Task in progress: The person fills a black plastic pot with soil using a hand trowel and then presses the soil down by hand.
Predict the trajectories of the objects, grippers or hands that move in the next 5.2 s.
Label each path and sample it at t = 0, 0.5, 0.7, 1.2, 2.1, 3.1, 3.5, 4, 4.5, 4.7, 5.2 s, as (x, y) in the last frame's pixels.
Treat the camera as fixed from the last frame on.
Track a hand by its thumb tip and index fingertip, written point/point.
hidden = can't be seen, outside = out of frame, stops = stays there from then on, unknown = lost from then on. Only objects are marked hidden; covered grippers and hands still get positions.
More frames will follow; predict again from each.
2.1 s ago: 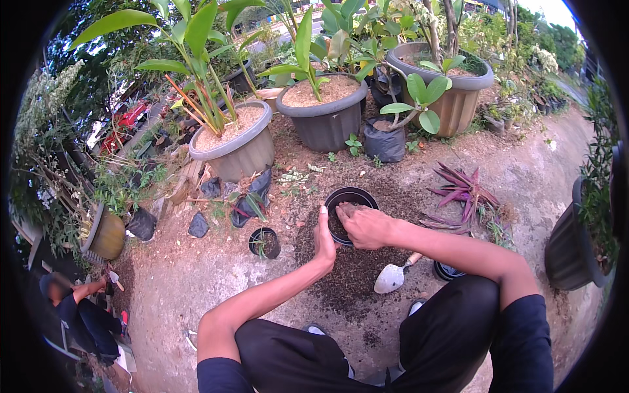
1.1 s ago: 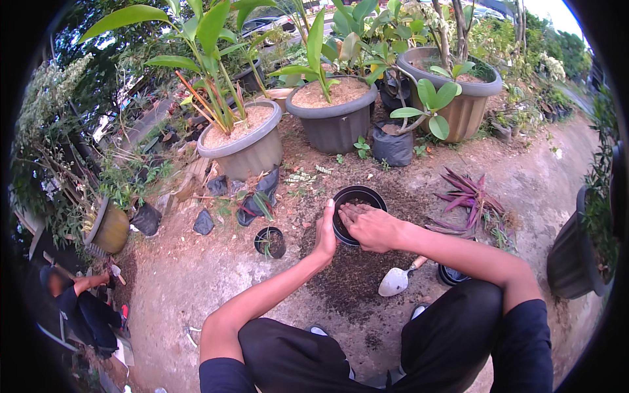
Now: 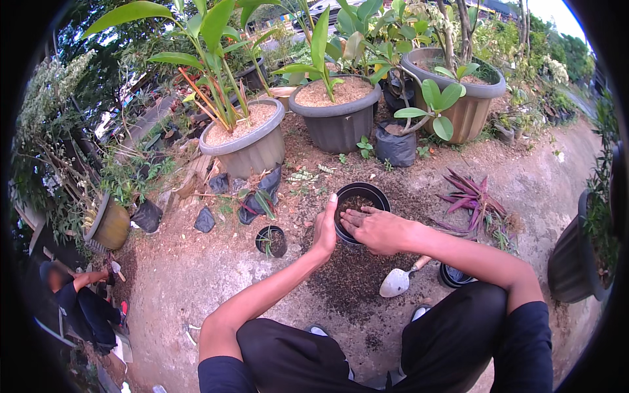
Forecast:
black plastic pot with soil: (361, 210) (357, 210) (352, 205) (354, 209) (358, 210) (330, 198) (339, 200) (347, 205) (360, 214) stops
left hand: (326, 196)/(346, 209) (328, 192)/(329, 217) (322, 189)/(329, 215) (325, 189)/(341, 209) (326, 192)/(332, 220) (300, 187)/(317, 197) (312, 188)/(322, 197) (324, 189)/(326, 196) (330, 199)/(338, 215) stops
right hand: (369, 240)/(345, 217) (372, 248)/(348, 226) (375, 244)/(352, 215) (373, 251)/(353, 219) (373, 263)/(356, 219) (364, 179)/(365, 177) (355, 220)/(346, 191) (357, 255)/(354, 207) (363, 266)/(346, 217) (361, 259)/(346, 213) (361, 264)/(344, 218)

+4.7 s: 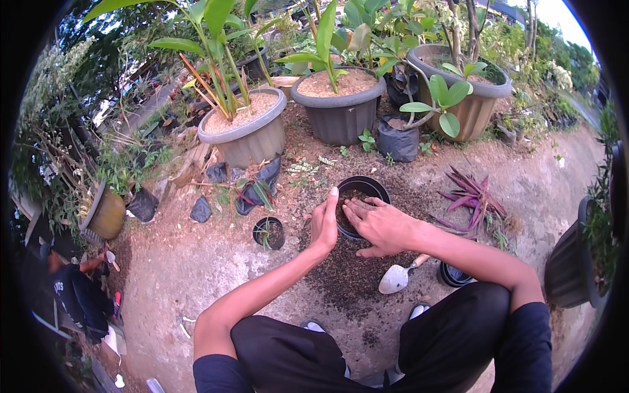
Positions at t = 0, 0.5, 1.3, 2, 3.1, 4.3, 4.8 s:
left hand: (329, 191)/(339, 212) (330, 191)/(341, 208) (335, 194)/(346, 209) (329, 187)/(339, 208) (327, 183)/(336, 197) (323, 182)/(333, 204) (329, 187)/(338, 204)
right hand: (363, 255)/(348, 206) (363, 260)/(347, 212) (375, 255)/(350, 203) (370, 253)/(349, 198) (378, 250)/(363, 195) (360, 255)/(348, 207) (362, 259)/(350, 219)

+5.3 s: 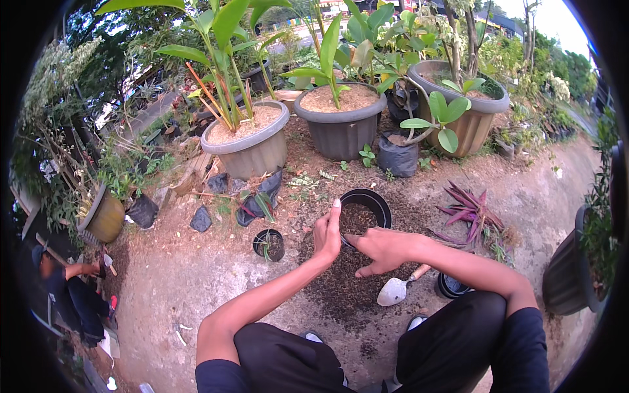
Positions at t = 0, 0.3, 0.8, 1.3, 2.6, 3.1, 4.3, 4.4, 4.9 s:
black plastic pot with soil: (363, 218) (366, 226) (358, 223) (360, 227) (356, 317) (345, 319) (347, 323) stops
metal hand trowel with wooden handle: (399, 287) (399, 287) (399, 287) (399, 287) (399, 288) (402, 289) (395, 289) (393, 292) (376, 281)
left hand: (334, 203)/(338, 226) (338, 209)/(341, 231) (332, 206)/(338, 228) (335, 210)/(340, 236) (352, 301)/(344, 310) (342, 307)/(332, 310) (334, 311)/(329, 318) stops
right hand: (360, 272)/(352, 237) (359, 269)/(353, 238) (363, 267)/(353, 236) (366, 276)/(353, 245) (417, 275)/(410, 268) (418, 277)/(415, 269) (411, 281)/(412, 274) (409, 282)/(411, 276) (396, 268)/(401, 258)

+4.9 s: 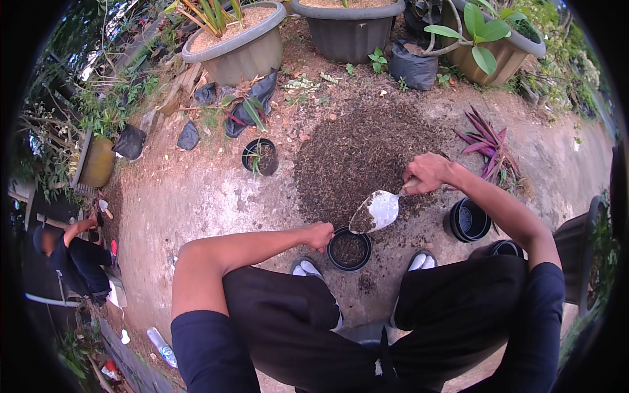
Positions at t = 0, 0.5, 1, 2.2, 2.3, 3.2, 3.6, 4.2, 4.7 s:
metal hand trowel with wooden handle: (382, 206) (362, 222) (403, 207) (407, 209) (406, 209) (396, 206) (383, 215) (359, 227) (401, 202)
right hand: (406, 194)/(412, 183) (380, 226)/(384, 227) (426, 194)/(432, 186) (427, 202)/(438, 200) (424, 206)/(434, 202) (416, 203)/(420, 193) (402, 206)/(408, 190) (384, 227)/(382, 224) (414, 199)/(428, 186)

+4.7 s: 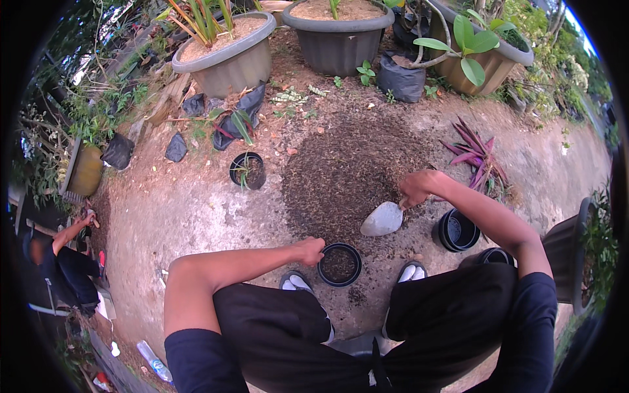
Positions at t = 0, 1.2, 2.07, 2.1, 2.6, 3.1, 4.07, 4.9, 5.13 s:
metal hand trowel with wooden handle: (389, 214) (388, 223) (335, 255) (334, 256) (344, 234) (414, 229) (370, 231) (374, 226) (358, 233)
right hand: (402, 211)/(415, 198) (404, 220)/(413, 209) (362, 241)/(372, 240) (361, 242)/(371, 241) (397, 207)/(400, 193) (436, 213)/(450, 206) (390, 225)/(408, 222) (396, 205)/(405, 193) (379, 218)/(388, 205)

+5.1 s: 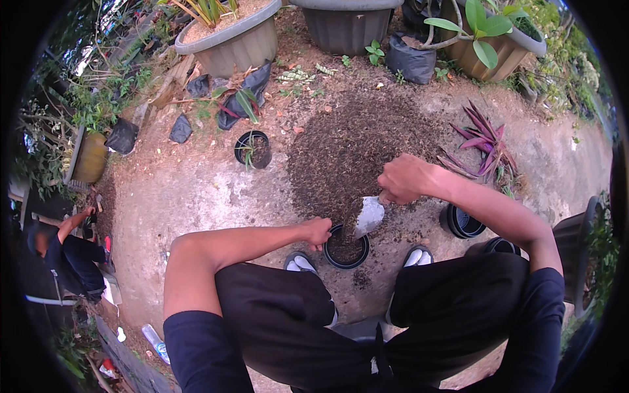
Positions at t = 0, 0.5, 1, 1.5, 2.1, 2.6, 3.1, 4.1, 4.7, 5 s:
black plastic pot with soil: (346, 247) (350, 244) (349, 243) (369, 217) (359, 162) (352, 154) (359, 167) (361, 157) (365, 140) (370, 150)
metal hand trowel with wooden handle: (371, 211) (354, 218) (398, 196) (415, 213) stops
left hand: (331, 233)/(322, 239) (332, 233)/(325, 238) (329, 233)/(324, 237) (342, 210)/(337, 216) (326, 138)/(348, 144) (316, 138)/(328, 148) (329, 148)/(329, 157) (328, 140)/(327, 148) (327, 118)/(335, 134) (334, 121)/(341, 137)
right hand: (387, 199)/(397, 186) (385, 207)/(391, 201) (425, 184)/(424, 180) (398, 179)/(400, 178) (370, 138)/(363, 136) (364, 196)/(342, 156) (373, 212)/(350, 168) (373, 192)/(356, 148) (378, 177)/(357, 136) (380, 200)/(357, 158)

